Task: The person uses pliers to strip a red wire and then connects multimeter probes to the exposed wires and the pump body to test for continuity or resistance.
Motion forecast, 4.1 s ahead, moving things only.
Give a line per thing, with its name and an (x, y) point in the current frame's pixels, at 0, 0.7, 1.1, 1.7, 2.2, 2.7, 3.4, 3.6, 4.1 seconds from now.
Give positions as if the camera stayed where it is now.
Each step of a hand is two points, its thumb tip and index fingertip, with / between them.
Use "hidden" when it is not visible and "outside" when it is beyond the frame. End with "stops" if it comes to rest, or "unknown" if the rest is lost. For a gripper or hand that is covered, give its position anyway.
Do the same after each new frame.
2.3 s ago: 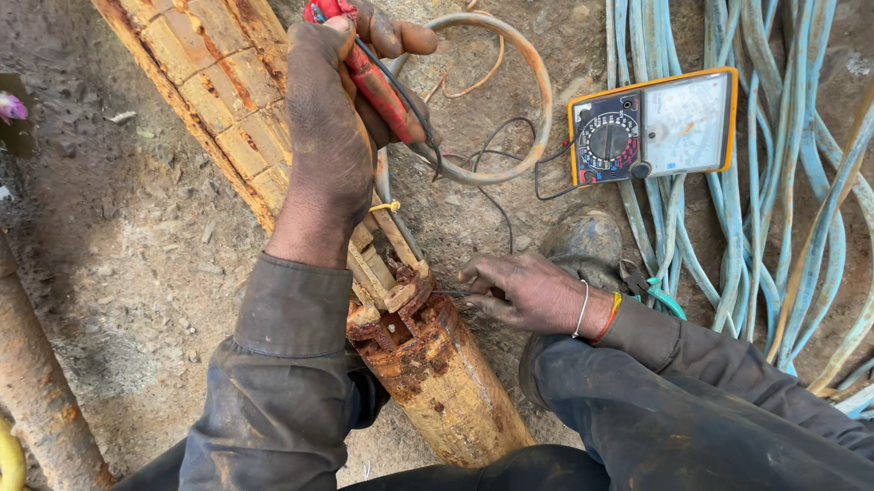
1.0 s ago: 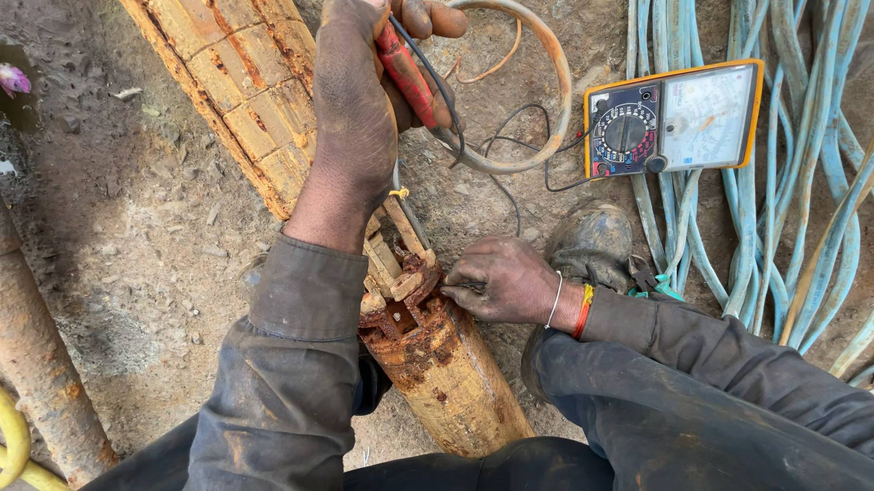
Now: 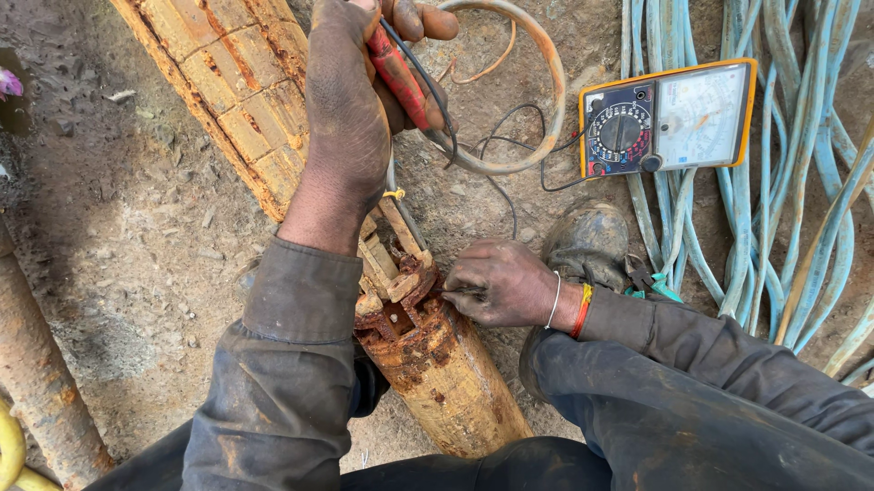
left hand: outside/(394, 32) outside/(399, 21) outside/(402, 20) (356, 2)/(406, 36) outside/(411, 21) outside/(415, 28) outside/(414, 29) outside/(417, 19) outside/(415, 30)
right hand: (452, 300)/(458, 288) (452, 300)/(449, 289) (452, 301)/(449, 288) (454, 299)/(451, 288) (456, 299)/(451, 287) (454, 297)/(452, 286) (445, 301)/(438, 287) stops

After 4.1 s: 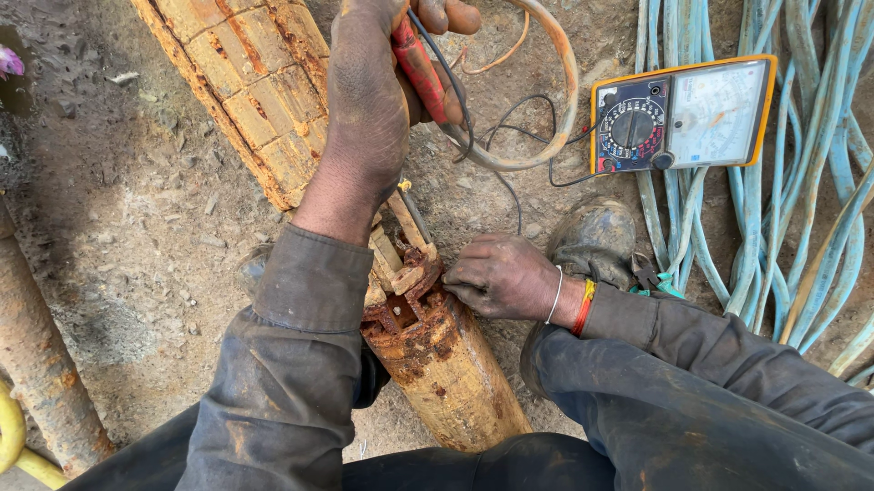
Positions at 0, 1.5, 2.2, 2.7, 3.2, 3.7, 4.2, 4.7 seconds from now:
black multimeter probe: (466, 286) (465, 286) (466, 288) (466, 289) (492, 278) (661, 181) (663, 186) (668, 174)
left hand: outside/(429, 15) outside/(430, 13) outside/(432, 7) outside outside/(423, 10) outside/(428, 6) outside outside
right hand: (446, 293)/(439, 280) (457, 294)/(453, 282) (452, 293)/(451, 283) (451, 292)/(448, 282) (474, 285)/(483, 274) (655, 174)/(675, 147) (651, 165)/(672, 151) (647, 156)/(672, 161)

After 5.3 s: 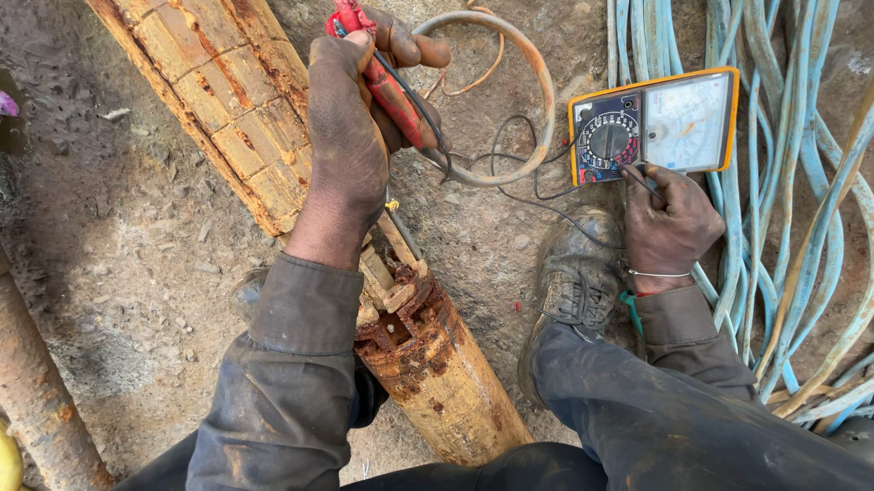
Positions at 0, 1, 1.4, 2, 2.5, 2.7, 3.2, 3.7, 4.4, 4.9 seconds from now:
red multimeter probe: (392, 98) (393, 102) (398, 101) (397, 102) (402, 106) stops
black multimeter probe: (642, 181) (647, 187) (646, 185) (567, 250) (465, 301) (462, 304) (464, 305) (634, 209) (651, 180) (642, 184)
left hand: outside/(408, 4) outside/(409, 11) outside/(413, 15) (355, 5)/(409, 17) (364, 11)/(418, 31) (367, 22)/(424, 37) (372, 5)/(431, 19) (375, 13)/(425, 29) (380, 1)/(431, 15) (369, 3)/(423, 11)
right hand: (632, 169)/(646, 168) (635, 179)/(653, 157) (632, 173)/(646, 168) (558, 244)/(558, 249) (439, 308)/(446, 296) (436, 314)/(442, 301) (454, 317)/(465, 305) (622, 211)/(632, 193) (623, 176)/(652, 189) (643, 187)/(631, 165)

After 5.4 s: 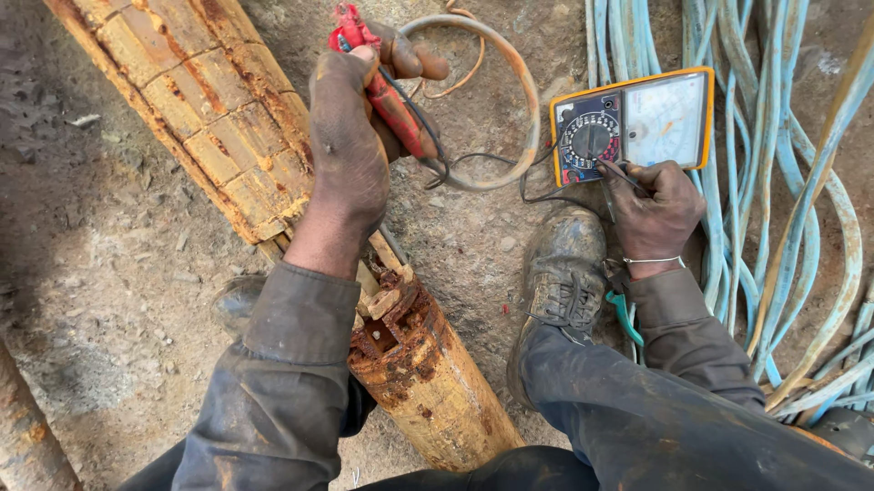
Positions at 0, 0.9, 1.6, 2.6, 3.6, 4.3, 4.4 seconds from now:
black multimeter probe: (624, 176) (472, 296) (454, 303) (449, 303) (451, 306) (479, 316) (479, 317)
left hand: outside/(414, 5) outside/(419, 12) (362, 12)/(422, 25) (364, 23)/(416, 38) (368, 33)/(422, 47) stops
right hand: (598, 155)/(635, 172) (450, 308)/(448, 297) (430, 316)/(436, 306) (445, 315)/(435, 303) (445, 318)/(433, 305) (477, 325)/(470, 314) (478, 325)/(472, 314)

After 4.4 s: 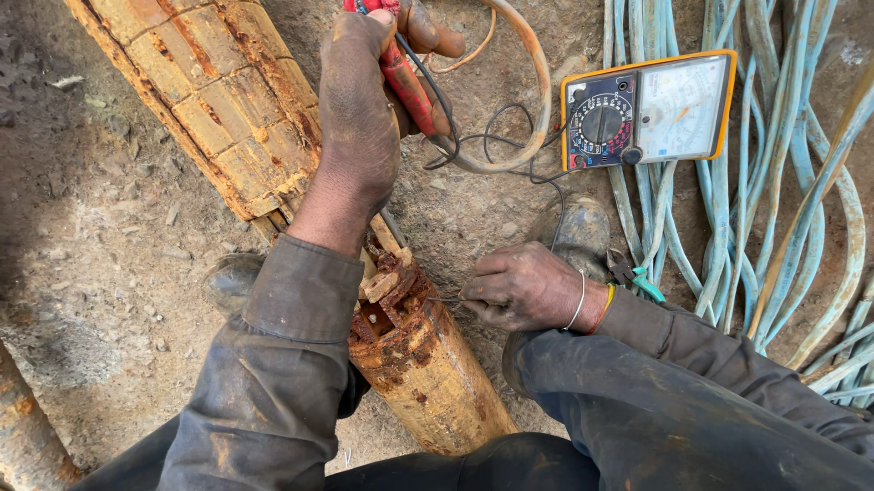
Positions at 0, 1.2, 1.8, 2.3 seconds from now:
black multimeter probe: (478, 301) (486, 277) stops
right hand: (477, 309)/(470, 298) (468, 288)/(468, 276) stops

